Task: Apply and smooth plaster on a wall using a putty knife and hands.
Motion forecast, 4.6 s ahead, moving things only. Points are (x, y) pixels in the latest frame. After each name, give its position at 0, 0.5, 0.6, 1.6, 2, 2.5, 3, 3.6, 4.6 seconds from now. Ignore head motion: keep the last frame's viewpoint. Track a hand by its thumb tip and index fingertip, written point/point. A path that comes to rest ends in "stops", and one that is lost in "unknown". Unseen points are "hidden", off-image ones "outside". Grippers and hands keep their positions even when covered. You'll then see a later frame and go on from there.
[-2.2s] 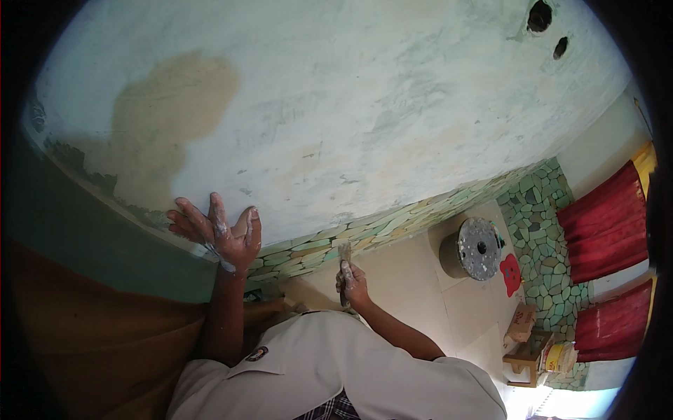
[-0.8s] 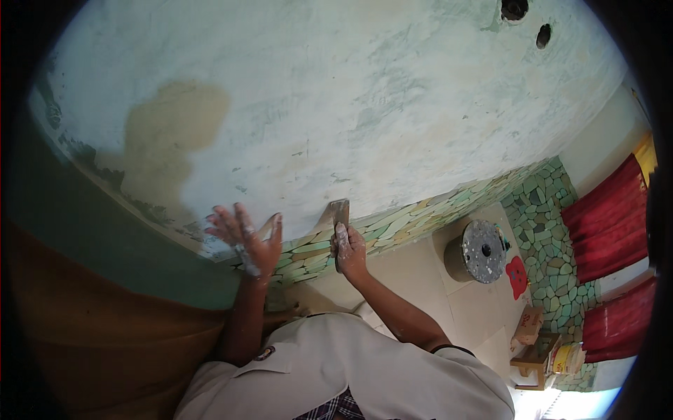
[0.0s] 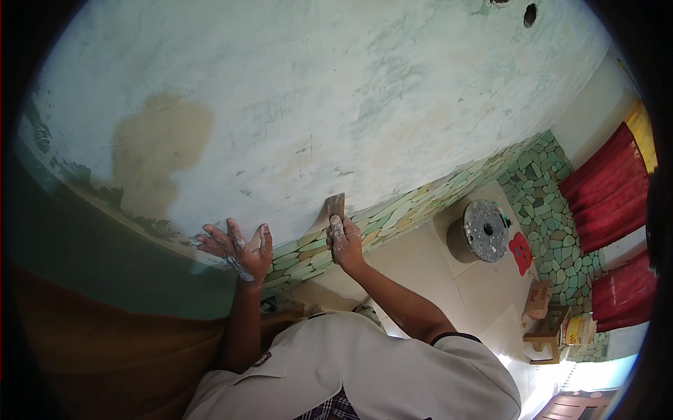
metal putty knife: (335, 222) (331, 212) (331, 211) (324, 217) (322, 223) (324, 225) (330, 221) (331, 213) (394, 242)
right hand: (333, 216)/(332, 228) (328, 210)/(326, 221) (328, 211)/(325, 221) (321, 216)/(321, 228) (318, 221)/(316, 232) (321, 223)/(320, 233) (327, 217)/(324, 228) (332, 210)/(327, 225) (396, 230)/(388, 245)

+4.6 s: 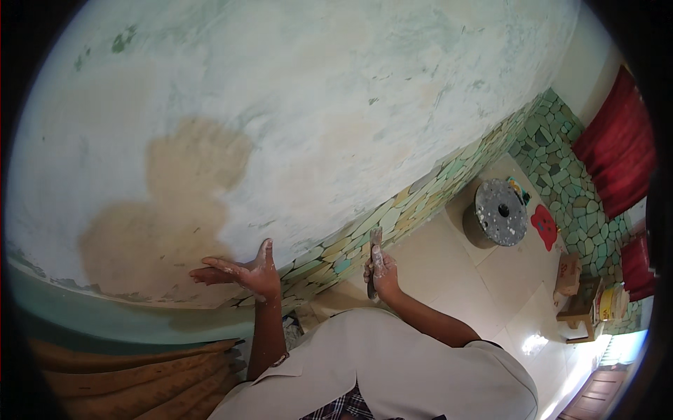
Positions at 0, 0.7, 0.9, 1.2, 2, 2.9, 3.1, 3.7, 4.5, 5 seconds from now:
metal putty knife: (375, 260) (382, 229) (369, 239) (346, 250) (313, 258) (307, 251) (310, 257) (305, 250) (304, 249) (307, 256)
left hand: (265, 238)/(202, 260) (327, 229)/(279, 236) (335, 238)/(297, 230) (337, 277)/(323, 250) (208, 274)/(179, 269) (211, 274)/(185, 266) stops
right hand: (375, 247)/(370, 264) (381, 218)/(380, 236) (367, 231)/(369, 247) (342, 249)/(344, 259) (307, 254)/(309, 263) (302, 247)/(303, 258) stops

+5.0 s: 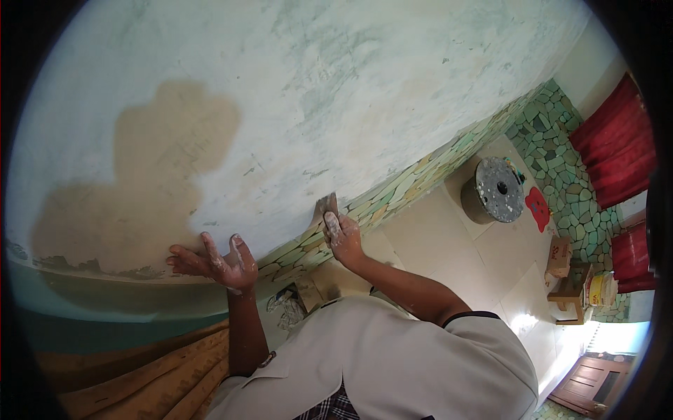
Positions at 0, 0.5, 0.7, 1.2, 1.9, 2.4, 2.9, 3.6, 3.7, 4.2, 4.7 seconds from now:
metal putty knife: (331, 218) (333, 215) (332, 201) (333, 202) (331, 199) (339, 185) (354, 192) (370, 172) (379, 168) (357, 203) (351, 194)
right hand: (326, 212)/(327, 227) (329, 210)/(331, 224) (326, 197)/(329, 213) (329, 200)/(329, 218) (326, 194)/(328, 214) (320, 186)/(330, 200) (338, 189)/(344, 196) (347, 166)/(358, 174) (356, 160)/(363, 168) (353, 191)/(350, 210) (345, 191)/(347, 204)

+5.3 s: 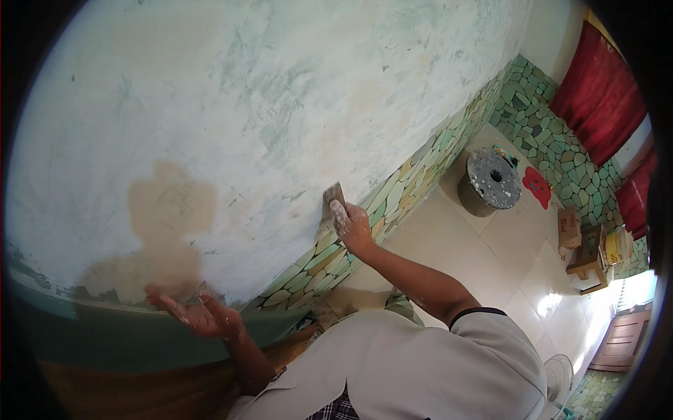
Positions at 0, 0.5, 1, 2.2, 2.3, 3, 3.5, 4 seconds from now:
metal putty knife: (338, 209) (339, 213) (332, 203) (340, 213) (338, 217) (324, 211) (329, 220) (342, 212)
left hand: (200, 293)/(155, 293) (205, 271)/(176, 268) (205, 275)/(179, 267) (206, 277)/(187, 267) (207, 276)/(188, 266) stops
right hand: (332, 203)/(335, 221) (331, 209)/(338, 221) (324, 203)/(327, 208) (334, 204)/(338, 219) (332, 209)/(337, 223) (317, 209)/(324, 219) (322, 216)/(328, 224) (335, 208)/(341, 221)

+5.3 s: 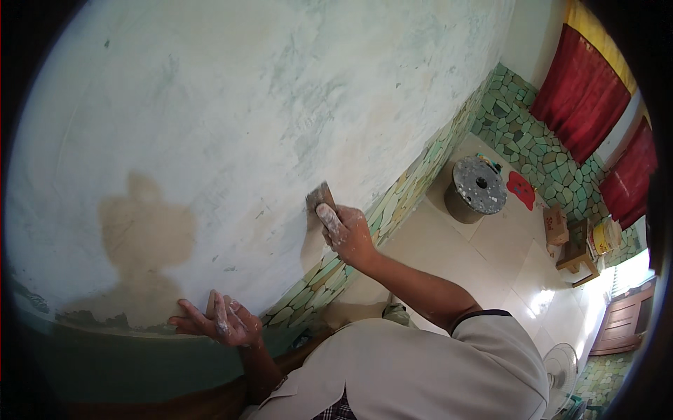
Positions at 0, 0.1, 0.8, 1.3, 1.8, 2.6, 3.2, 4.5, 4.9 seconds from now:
metal putty knife: (326, 212) (327, 206) (334, 215) (330, 214) (362, 287) (404, 227) (424, 126) (419, 138) (422, 134)
left hand: (228, 301)/(216, 289) (230, 302)/(219, 291) (235, 305)/(228, 294) (234, 305)/(229, 293) (227, 307)/(206, 299) (241, 250)/(195, 258) (303, 199)/(251, 211) unknown
right hand: (319, 211)/(330, 232) (320, 204)/(328, 229) (326, 198)/(334, 228) (320, 201)/(331, 230) (358, 272)/(351, 284) (405, 212)/(398, 234) (426, 113)/(418, 138) (418, 134)/(418, 155) (422, 131)/(418, 151)

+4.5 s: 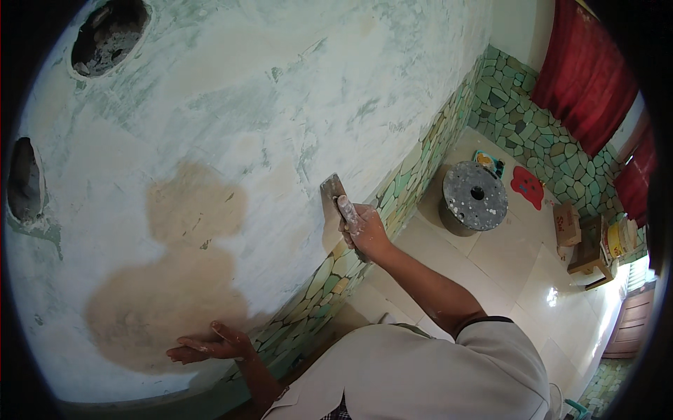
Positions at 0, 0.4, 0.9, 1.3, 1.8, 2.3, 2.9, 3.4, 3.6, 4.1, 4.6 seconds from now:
metal putty knife: (344, 209) (346, 204) (342, 200) (341, 190) (340, 170) (334, 158) (333, 133) (354, 94) (372, 138) (332, 159) (357, 204)
right hand: (340, 205)/(344, 230) (340, 206)/(347, 224) (338, 195)/(344, 219) (329, 191)/(336, 204) (328, 172)/(340, 192) (327, 142)/(338, 182) (325, 108)/(336, 151) (345, 62)/(350, 112) (367, 107)/(366, 150) (323, 137)/(335, 175) (355, 197)/(359, 169)

